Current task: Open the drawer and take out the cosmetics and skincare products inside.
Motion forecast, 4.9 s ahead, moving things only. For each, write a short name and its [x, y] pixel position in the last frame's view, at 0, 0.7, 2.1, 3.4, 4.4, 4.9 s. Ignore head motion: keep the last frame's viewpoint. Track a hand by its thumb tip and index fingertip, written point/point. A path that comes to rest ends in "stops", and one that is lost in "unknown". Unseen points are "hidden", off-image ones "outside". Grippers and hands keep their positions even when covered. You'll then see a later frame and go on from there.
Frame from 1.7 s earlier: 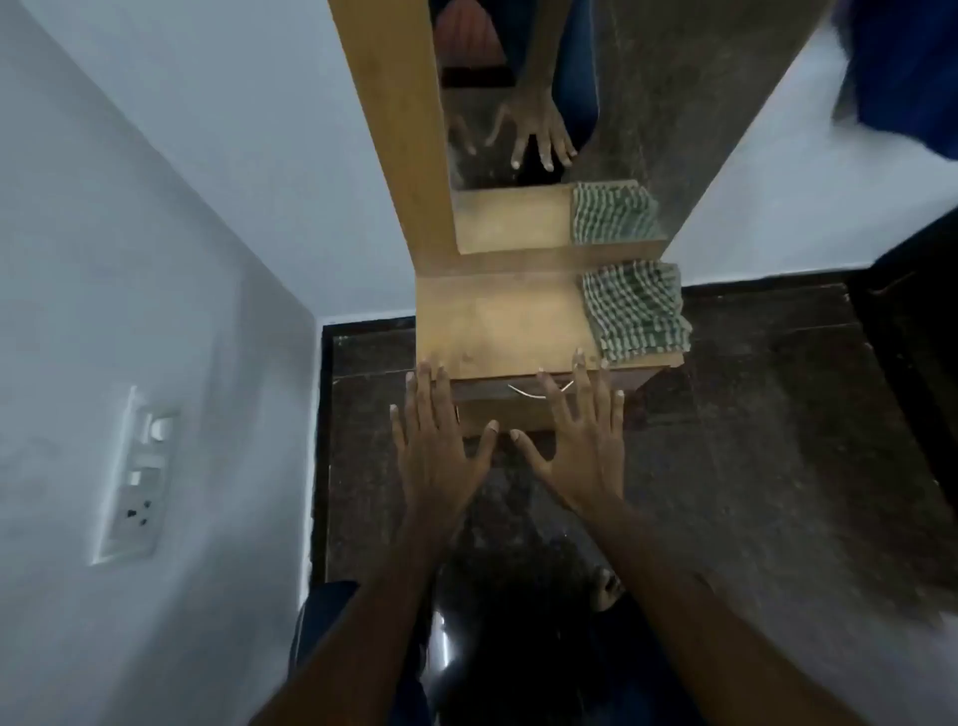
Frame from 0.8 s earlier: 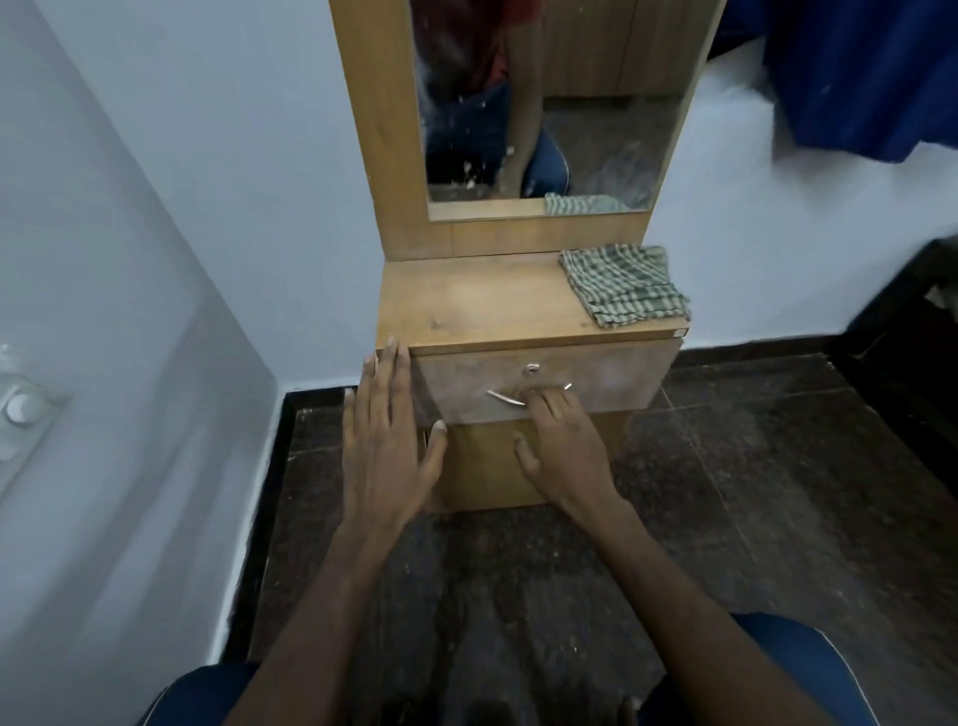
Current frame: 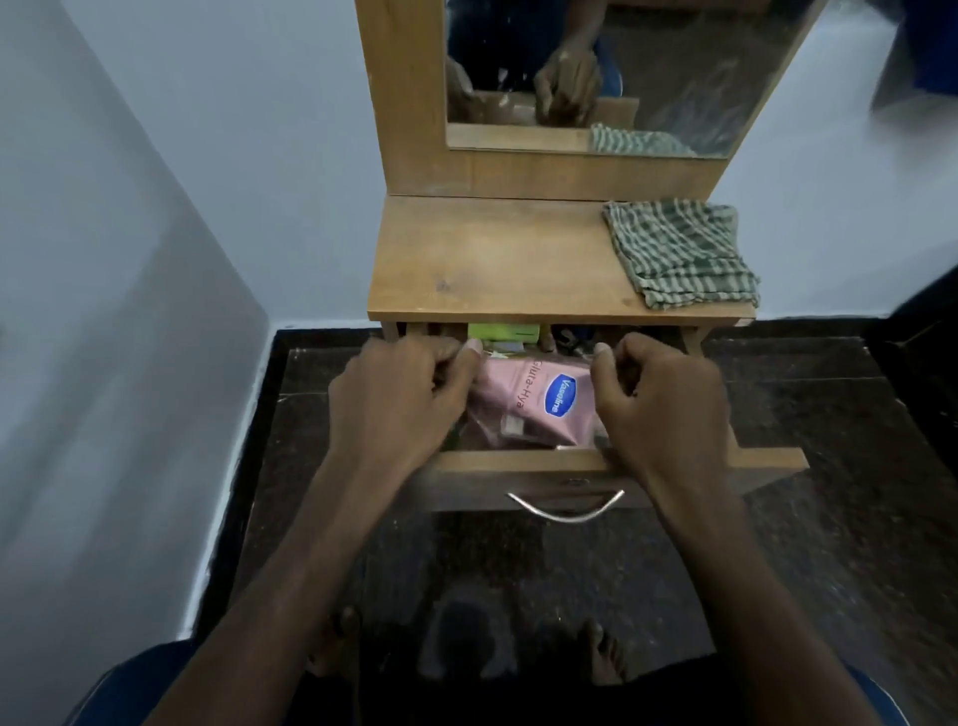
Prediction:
pink Vaseline tube: [536, 397] [544, 431] [413, 109] stops
clear plastic case of white tubes: [536, 431] [536, 431] [536, 431] [568, 351] [523, 168] [531, 169]
left hand: [477, 338]/[465, 363] [499, 450]/[505, 362] [449, 198]/[412, 177] [513, 360]/[510, 328] [511, 414]/[515, 395] [480, 434]/[485, 424]
right hand: [604, 348]/[619, 384] [574, 426]/[595, 414] [547, 368]/[549, 366] [614, 361]/[615, 329] [564, 180]/[566, 164] [528, 375]/[538, 366]

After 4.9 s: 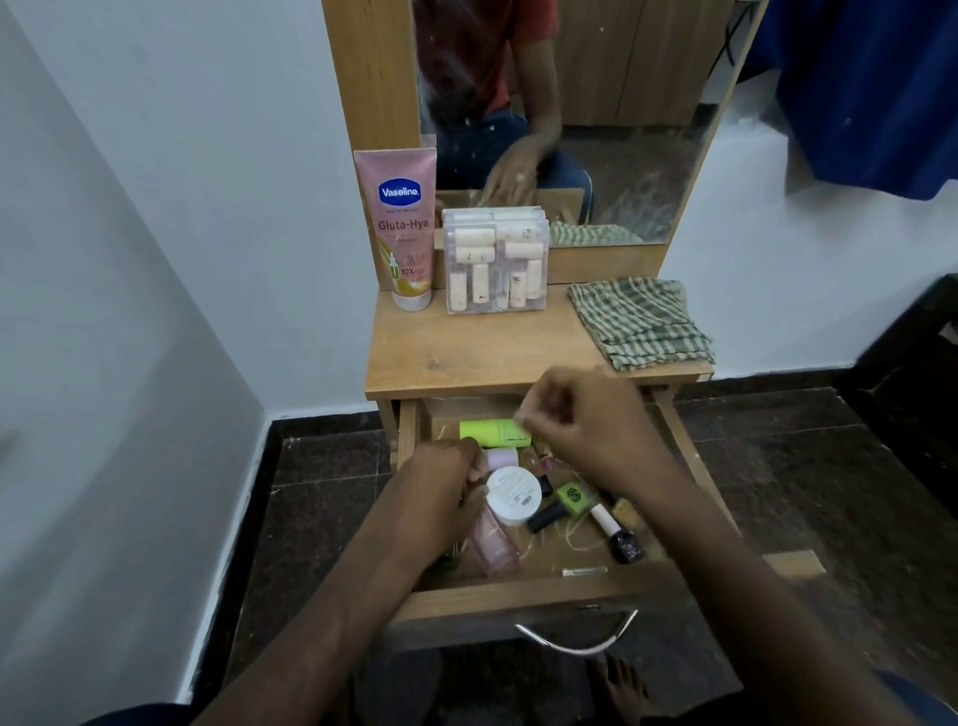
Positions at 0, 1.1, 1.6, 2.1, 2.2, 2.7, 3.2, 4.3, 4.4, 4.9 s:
round white jar: [512, 494] [554, 382] [549, 320] [547, 299] stops
pink bottle with pale cap: [498, 458] [498, 458] [498, 458] [498, 458] [498, 458] [498, 458] [512, 437] [492, 357] [444, 320] [445, 308]
lime green stick container: [495, 433] [495, 433] [495, 433] [495, 433] [495, 433] [495, 433] [506, 414] [516, 439] [535, 420] [542, 300]
left hand: [476, 484]/[480, 473] [497, 411]/[491, 433] [511, 426]/[508, 439] [502, 435]/[497, 444] [505, 438]/[499, 445] [483, 431]/[490, 404] [487, 444]/[474, 397] [483, 368]/[478, 371] [437, 333]/[438, 336] [450, 333]/[441, 314]
right hand: [515, 421]/[523, 412] [582, 380]/[543, 387] [557, 300]/[577, 293] [527, 346]/[542, 323] [526, 347]/[539, 326] [559, 383]/[565, 387] [549, 420]/[520, 388] [531, 449]/[524, 433] [552, 431]/[541, 433] [524, 338]/[530, 306]

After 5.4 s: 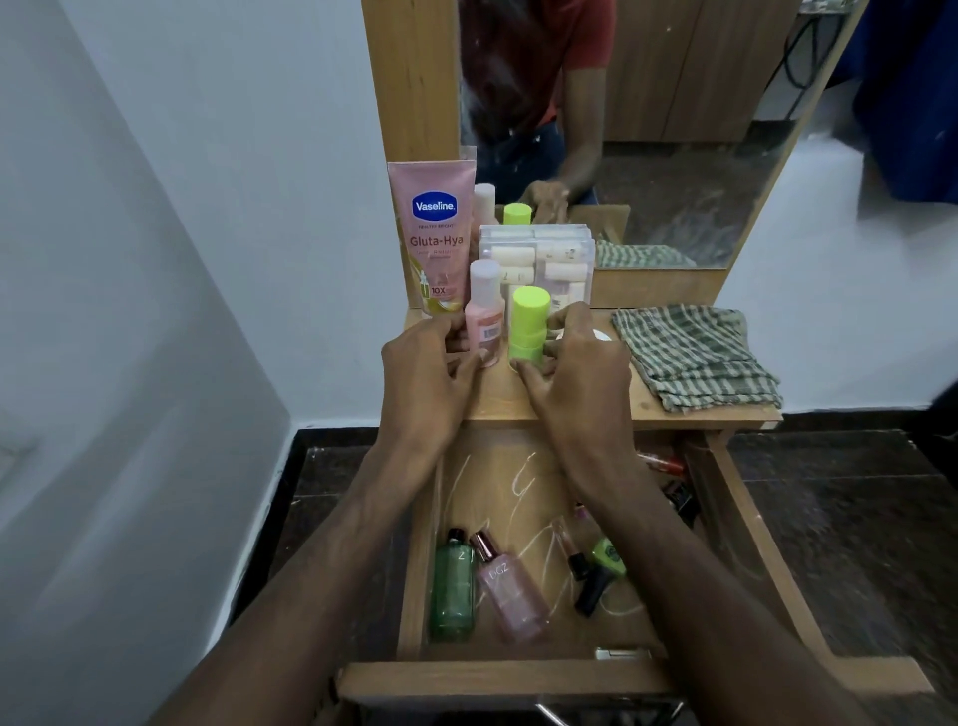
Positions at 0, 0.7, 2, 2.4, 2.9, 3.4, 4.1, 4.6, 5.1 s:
pink bottle with pale cap: [484, 313] [502, 307] stops
green perfume bottle: [454, 587] [454, 587] [467, 597] [483, 577] [430, 376] [424, 351] [414, 328] [419, 326] [426, 321]
pink perfume bottle: [510, 591] [510, 591] [543, 496] [559, 418] [525, 365] [493, 360] [459, 339] [461, 328] [464, 316]
left hand: [485, 348]/[472, 313] [497, 342]/[486, 323] [454, 590]/[476, 532] [479, 570]/[499, 541] [446, 376]/[413, 307] [432, 379]/[409, 335] [413, 357]/[392, 320] [415, 350]/[397, 321] [423, 350]/[405, 323]
right hand: [519, 356]/[556, 324] [537, 348]/[544, 346] [528, 522]/[564, 498] [529, 433]/[576, 426] [496, 373]/[547, 364] [466, 383]/[515, 349] [464, 374]/[478, 354] [454, 364]/[458, 354] [456, 353]/[461, 354]

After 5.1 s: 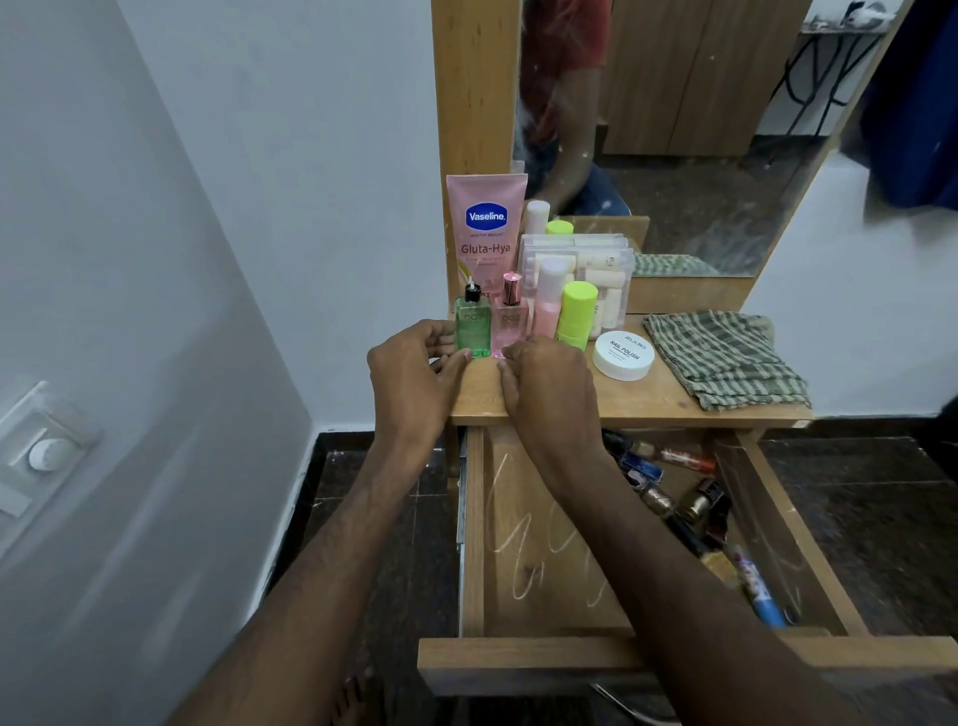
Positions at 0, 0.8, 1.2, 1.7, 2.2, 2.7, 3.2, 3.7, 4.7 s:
green nail polish with black cap: [655, 567] [655, 567] [655, 567] [655, 567] [582, 540] [585, 557] [597, 449] [535, 387] [566, 371]
mustard nail polish with black cap: [713, 563] [713, 563] [713, 563] [688, 565] [620, 527] [631, 491] [664, 436] [570, 354] [576, 354]
gold nail polish with black printed cap: [699, 498] [680, 492] [668, 488] [651, 473] stops
dark nail polish with white cap: [725, 595] [725, 595] [725, 595] [725, 595] [612, 548] [615, 586] stops
blue nail polish: [639, 466] [639, 466] [604, 495] [610, 496] [595, 473] [583, 471] stops
yellow and pink lip balm: hidden [614, 461] [589, 533] [581, 537] [566, 525] [549, 512] [531, 498] stops
red lip balm: [687, 460] [646, 464] [621, 467] [611, 453] stops
left hand: [469, 350]/[451, 325] [590, 556]/[637, 480] [580, 536]/[602, 454] [567, 552]/[603, 476] [568, 559]/[599, 497] [581, 571]/[604, 547] [583, 409]/[609, 395] [554, 380]/[565, 370] [558, 381]/[558, 359]
right hand: [503, 353]/[506, 355] [671, 493]/[670, 447] [672, 491]/[643, 463] [703, 615]/[660, 526] [619, 563]/[606, 523] [655, 552]/[636, 520] [681, 466]/[667, 427] [577, 374]/[582, 350] [582, 383]/[563, 380]

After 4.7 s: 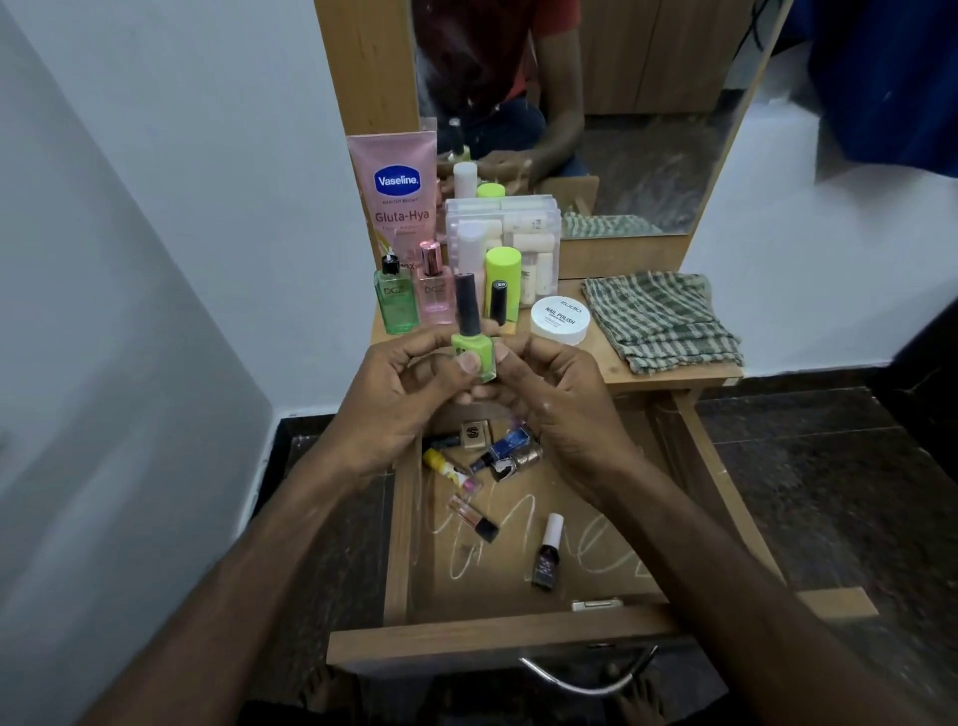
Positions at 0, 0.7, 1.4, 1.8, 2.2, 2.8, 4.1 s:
green nail polish with black cap: [473, 343] [458, 321] stops
dark brown nail polish with black cap: [579, 467] [579, 467] [572, 437] [553, 334] [530, 331] [520, 326] [520, 326]
glitter nail polish with black printed cap: [516, 463] [516, 463] [516, 463] [522, 464] [513, 451] [398, 330] [417, 321]
gold nail polish with black printed cap: [563, 443] [563, 443] [563, 443] [563, 443] [563, 443] [560, 477] [494, 369]
left hand: [472, 353]/[477, 330] [459, 334]/[439, 309] [500, 444]/[497, 436] [518, 478]/[499, 458] [526, 470]/[508, 452] [403, 328]/[384, 303] [485, 399]/[479, 354]
right hand: [498, 354]/[479, 352] [584, 400]/[586, 392] [567, 445]/[568, 435] [546, 341]/[564, 321] [533, 336]/[552, 323] [559, 477]/[566, 458] [488, 389]/[505, 350]

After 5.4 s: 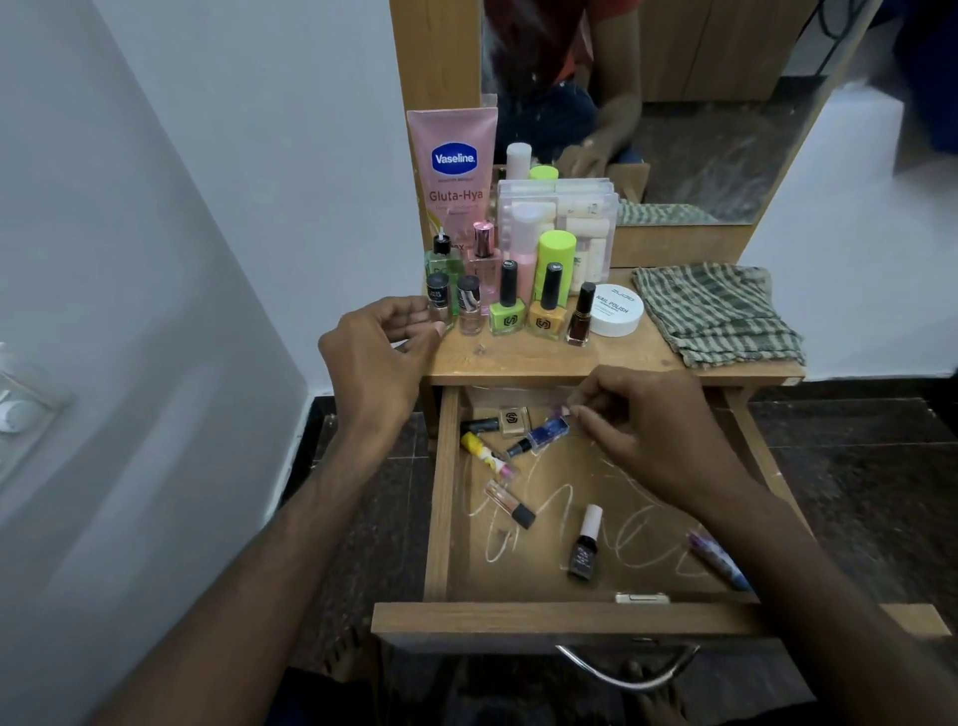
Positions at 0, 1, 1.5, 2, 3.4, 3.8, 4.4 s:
dark nail polish with white cap: [585, 545] [600, 354] [553, 330] [548, 323] stops
slim nude-pink bottle with square black cap: [510, 503] [550, 438] [510, 331] [523, 324] stops
blue and pink lip balm: [718, 558] [718, 558] hidden hidden [629, 428] [639, 331] [612, 316]
left hand: [444, 320]/[421, 296] [551, 458]/[551, 437] [513, 345]/[497, 318] [522, 344]/[508, 318] [534, 451]/[515, 437] [536, 446]/[522, 441] [550, 434]/[545, 425]
right hand: [577, 411]/[571, 401] [605, 361]/[611, 346] [552, 335]/[566, 318] [553, 343]/[562, 336] [630, 423]/[610, 417] [632, 333]/[644, 316] [604, 343]/[625, 324]

